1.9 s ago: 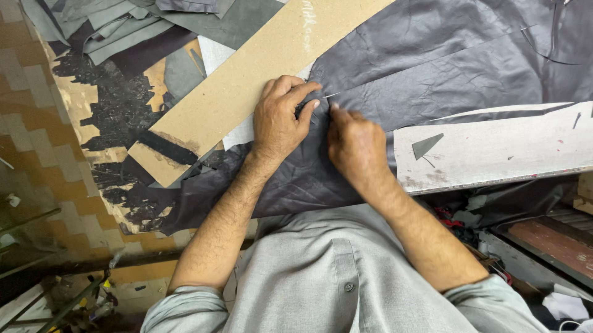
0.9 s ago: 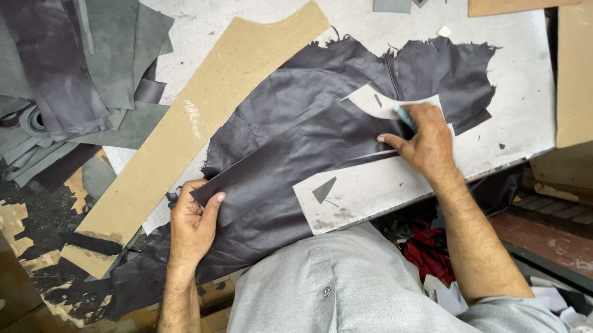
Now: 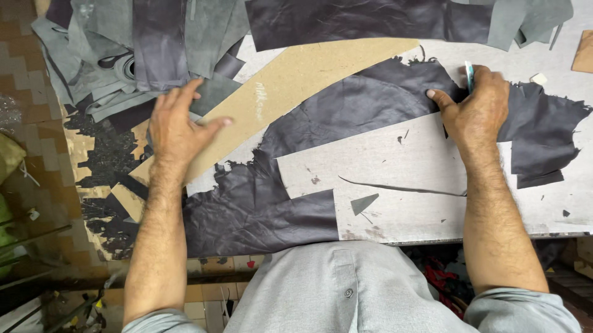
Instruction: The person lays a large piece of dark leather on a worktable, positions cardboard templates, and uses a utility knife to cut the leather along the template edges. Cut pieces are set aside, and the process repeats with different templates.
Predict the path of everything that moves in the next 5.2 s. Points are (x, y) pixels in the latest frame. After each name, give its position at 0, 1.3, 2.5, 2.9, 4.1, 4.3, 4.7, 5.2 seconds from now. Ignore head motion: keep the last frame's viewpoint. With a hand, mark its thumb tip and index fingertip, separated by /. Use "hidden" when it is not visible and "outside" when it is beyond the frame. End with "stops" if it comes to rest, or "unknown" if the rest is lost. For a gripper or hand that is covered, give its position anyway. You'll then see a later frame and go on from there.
turquoise utility knife: (470, 77) (572, 98) (484, 185) (499, 111) hidden hidden hidden (461, 37)
large dark leather hide: (269, 176) (308, 180) (353, 185) (351, 181) (361, 164) (357, 163) (329, 176) (337, 167)
left hand: (232, 128)/(202, 84) (273, 139)/(264, 135) (269, 147)/(236, 118) (261, 143)/(227, 128) (252, 149)/(224, 142) (249, 155)/(228, 152) (237, 151)/(224, 151) (231, 151)/(225, 149)
right hand: (431, 93)/(461, 80) (564, 84)/(574, 92) (454, 172)/(477, 148) (459, 123)/(475, 106) unknown

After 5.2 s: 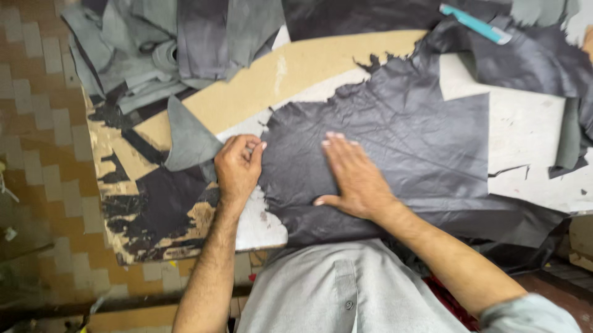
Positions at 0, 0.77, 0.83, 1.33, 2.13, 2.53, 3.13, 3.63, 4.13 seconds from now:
large dark leather hide: (389, 148) (386, 184) stops
curved dark leather panel with grey back: (371, 16) (371, 20) (373, 19) (476, 36) (373, 155) (379, 143) (381, 140) (377, 141) (376, 139)
left hand: (263, 143)/(258, 141) (324, 167)/(316, 156) (324, 166)/(317, 156) (343, 191)/(322, 148) (295, 182)/(299, 192) (291, 175)/(280, 165) (292, 193)/(282, 176) (295, 200)/(282, 178) (289, 201)/(281, 182)
right hand: (317, 202)/(331, 140) (387, 11)/outside (390, 8)/outside (453, 80)/(476, 48) (435, 161)/(448, 139) (453, 141)/(459, 119) (472, 137)/(472, 123) (471, 137)/(476, 123) (471, 137)/(497, 114)

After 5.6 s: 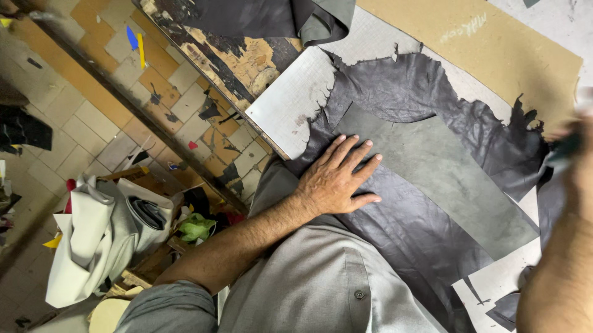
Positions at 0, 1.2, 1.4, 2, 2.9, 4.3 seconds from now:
turquoise utility knife: hidden (414, 131) (413, 132) (509, 108) (380, 175) (509, 220)
left hand: (378, 202)/(379, 157) (374, 207)/(369, 167) (374, 209)/(368, 167) (377, 210)/(375, 169) (340, 136)/(383, 146) (412, 191)/(429, 178)

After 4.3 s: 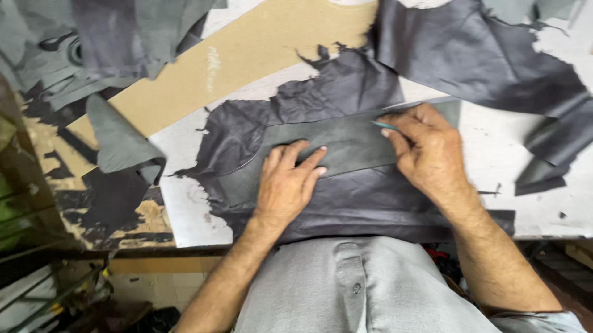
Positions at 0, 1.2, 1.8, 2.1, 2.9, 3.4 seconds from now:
turquoise utility knife: (391, 128) (545, 101) hidden hidden (504, 144) (504, 144)
curved dark leather panel with grey back: (345, 146) (345, 146) (345, 146) (345, 146) (314, 149) (344, 155)
left hand: (322, 173)/(323, 151) (318, 173)/(287, 137) (419, 156)/(441, 119) (416, 156)/(439, 118) (278, 206)/(237, 142) (277, 199)/(244, 134)
right hand: (391, 133)/(390, 121) (482, 98)/(484, 101) (456, 113)/(465, 101) (454, 158)/(453, 143) (373, 178)/(384, 149) (405, 152)/(412, 154)

